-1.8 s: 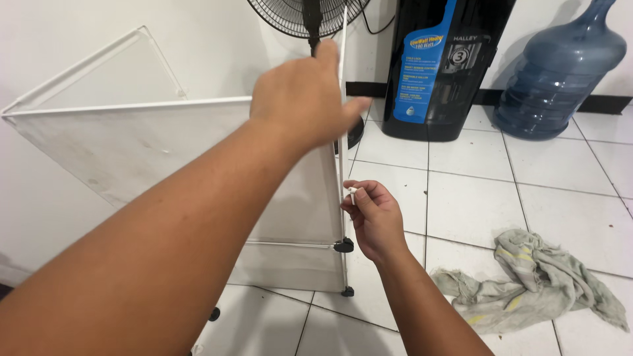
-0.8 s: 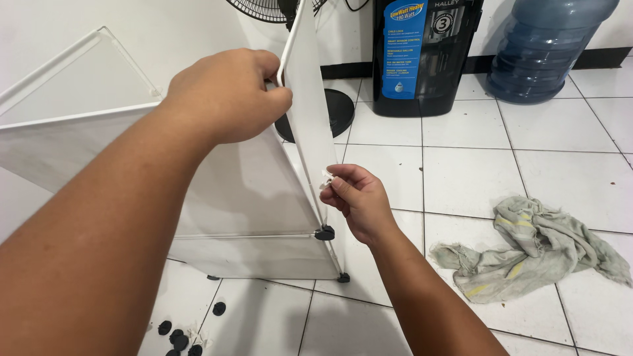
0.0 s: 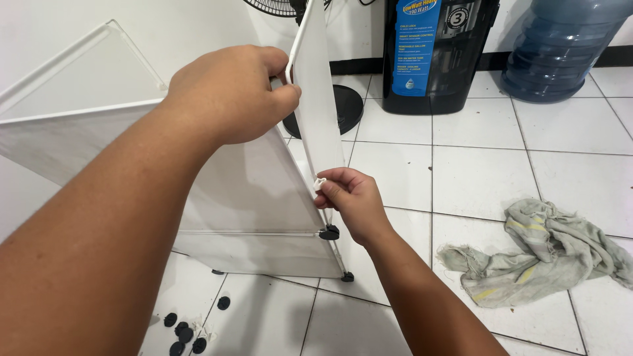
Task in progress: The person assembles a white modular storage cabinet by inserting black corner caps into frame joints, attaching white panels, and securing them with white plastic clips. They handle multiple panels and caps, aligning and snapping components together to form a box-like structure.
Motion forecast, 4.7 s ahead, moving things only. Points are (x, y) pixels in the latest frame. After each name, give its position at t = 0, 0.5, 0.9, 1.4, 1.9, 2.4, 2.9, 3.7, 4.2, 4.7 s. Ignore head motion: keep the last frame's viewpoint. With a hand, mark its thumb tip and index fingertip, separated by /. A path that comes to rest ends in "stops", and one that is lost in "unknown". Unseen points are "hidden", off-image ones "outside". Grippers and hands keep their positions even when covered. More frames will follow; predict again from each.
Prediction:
white modular storage cabinet: (235, 173) (231, 174) (219, 175) (215, 179) (210, 182) (203, 182) (239, 192) (177, 181) (129, 195) (129, 195)
small white plastic clip: (318, 184) (314, 180) (310, 181) (307, 178) (301, 184) (293, 182) (46, 315) stops
left hand: (284, 94)/(280, 89) (289, 90)/(282, 83) (300, 86)/(282, 92) (289, 70)/(275, 95) (290, 78)/(273, 98) (278, 86)/(269, 109) (242, 148)/(214, 153) (89, 123)/(76, 78) (201, 178)/(210, 140) (254, 189)/(258, 150)
right hand: (324, 182)/(317, 179) (312, 181)/(317, 183) (307, 180)/(317, 184) (304, 178)/(314, 183) (296, 191)/(313, 190) (296, 190)/(306, 187) (351, 137)/(357, 133) (285, 151)/(300, 137) (250, 182)/(267, 146) (288, 191)/(287, 183)

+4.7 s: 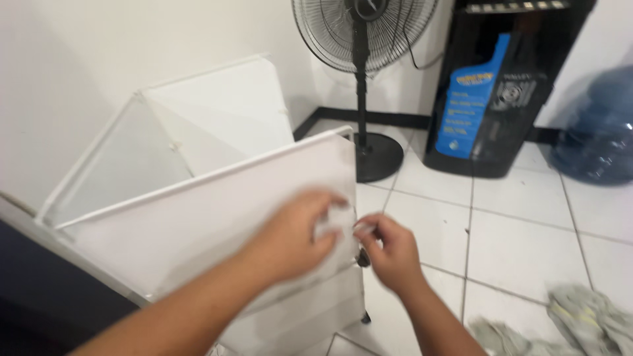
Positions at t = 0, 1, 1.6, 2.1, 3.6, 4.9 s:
white modular storage cabinet: (232, 213) (280, 219) (284, 229) (280, 231) (236, 213) (286, 189)
small white plastic clip: (360, 228) (363, 211) (366, 214) (367, 216) (371, 237) (177, 249)
left hand: (337, 231)/(345, 197) (338, 140)/(329, 139) (333, 148)/(332, 142) (331, 147)/(334, 142) (351, 177)/(329, 178) (135, 174)/(112, 143)
right hand: (357, 235)/(356, 227) (368, 212)/(365, 209) (372, 212)/(368, 201) (360, 221)/(361, 209) (360, 243)/(353, 245) (402, 166)/(410, 172)

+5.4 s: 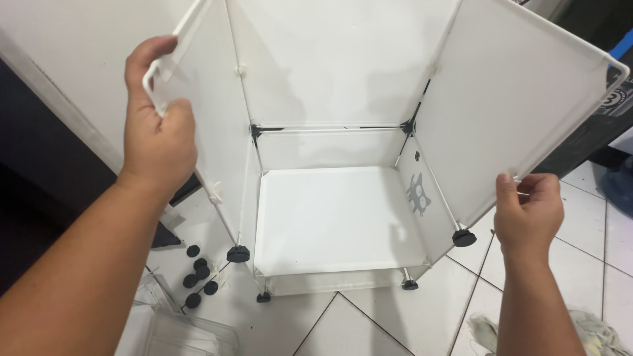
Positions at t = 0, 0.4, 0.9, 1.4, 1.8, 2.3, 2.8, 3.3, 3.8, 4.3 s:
white modular storage cabinet: (336, 158) (332, 152) (346, 123) (341, 138) stops
left hand: (181, 111)/(169, 45) (145, 113)/(124, 33) (121, 84)/(118, 36) outside unknown
right hand: (505, 178)/(519, 185) (530, 195)/(535, 195) (523, 204)/(538, 211) outside/(624, 210) unknown

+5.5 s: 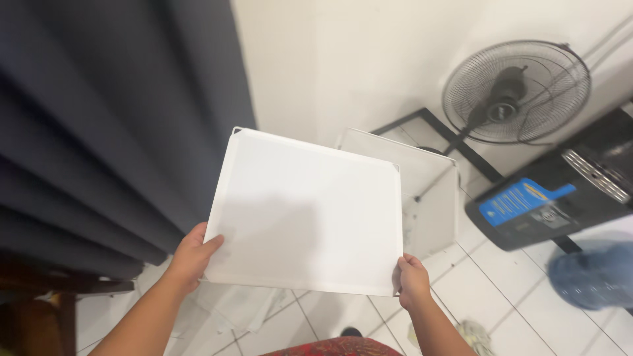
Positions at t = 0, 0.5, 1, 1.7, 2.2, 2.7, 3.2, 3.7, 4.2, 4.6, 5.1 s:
white modular storage cabinet: (420, 193) (420, 193) (420, 193) (420, 193) (420, 193) (375, 169) stops
white rectangular panel: (309, 213) (356, 227) (366, 226) (369, 206) (366, 207) (367, 207) (369, 206) (364, 215) (364, 198) (362, 201) (359, 201)
left hand: (221, 237)/(224, 227) (285, 236)/(282, 237) (297, 221)/(297, 218) (303, 209)/(303, 207) (311, 217)/(297, 207) (328, 139)/(320, 129) (337, 130)/(335, 135) (338, 130)/(336, 137) (375, 169)/(379, 160) (383, 169)/(376, 170) (380, 170)/(374, 171)
right hand: (401, 259)/(397, 256) (447, 272)/(442, 270) (441, 275)/(441, 274) (398, 194)/(406, 179) (386, 166)/(389, 173) (387, 164)/(390, 173) (385, 165)/(389, 174) (383, 175)/(387, 181) (382, 172)/(382, 172) (411, 171)/(409, 163) (435, 178)/(445, 166)

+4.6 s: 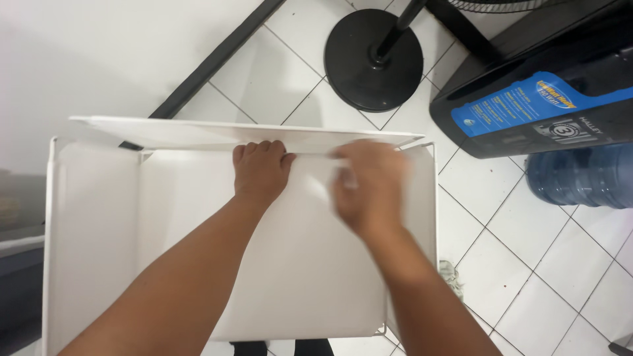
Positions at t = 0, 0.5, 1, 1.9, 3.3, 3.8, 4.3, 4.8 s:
white modular storage cabinet: (252, 227) (252, 227) (260, 231) (251, 228) (256, 231) (274, 226) (286, 211) (297, 217)
white rectangular panel: (267, 245) (265, 240) (266, 242) (261, 238) (262, 234) (277, 232) (268, 236) (269, 241)
left hand: (292, 155)/(281, 157) (288, 152)/(278, 156) (290, 152)/(280, 158) (323, 346)/(328, 323) (364, 306)/(368, 303) (308, 309)/(305, 298) (166, 338)/(161, 330) (186, 352)/(168, 314)
right hand: (347, 177)/(338, 161) (402, 183)/(425, 144) (417, 195)/(401, 169) (405, 274)/(411, 245) (408, 298)/(399, 274) (421, 297)/(416, 271) (246, 348)/(250, 334) (265, 308)/(256, 310)

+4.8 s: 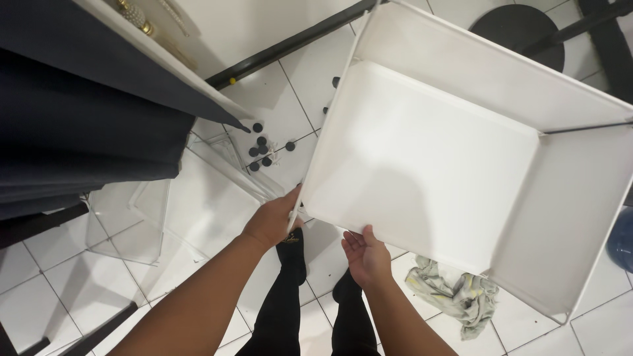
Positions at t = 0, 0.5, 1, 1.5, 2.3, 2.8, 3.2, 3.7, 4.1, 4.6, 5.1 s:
white modular storage cabinet: (455, 158) (451, 156) (449, 157) (439, 157) (436, 209) stops
white rectangular panel: (420, 166) (417, 161) (419, 161) (415, 197) (415, 197) (415, 197) (415, 197) (415, 197) hidden hidden hidden
round black corner cap: (254, 166) (254, 166) (254, 166) (254, 166) (254, 166) (254, 166) (254, 166) (254, 166) (254, 166) (254, 166) (252, 180)
left hand: (300, 222)/(300, 184) (303, 214)/(297, 192) (302, 212)/(296, 191) (298, 219)/(282, 198) outside/(290, 305) outside outside (100, 350)/(105, 318) (173, 255)/(174, 240) (210, 225)/(211, 216) (217, 220)/(219, 213)
right hand: (370, 225)/(357, 224) (368, 225)/(355, 224) (365, 222)/(354, 224) (372, 243)/(364, 251) (483, 312)/(463, 289) outside/(364, 350) outside (214, 283)/(227, 267) (246, 216)/(255, 207) (242, 185)/(252, 170) (244, 188)/(249, 179)

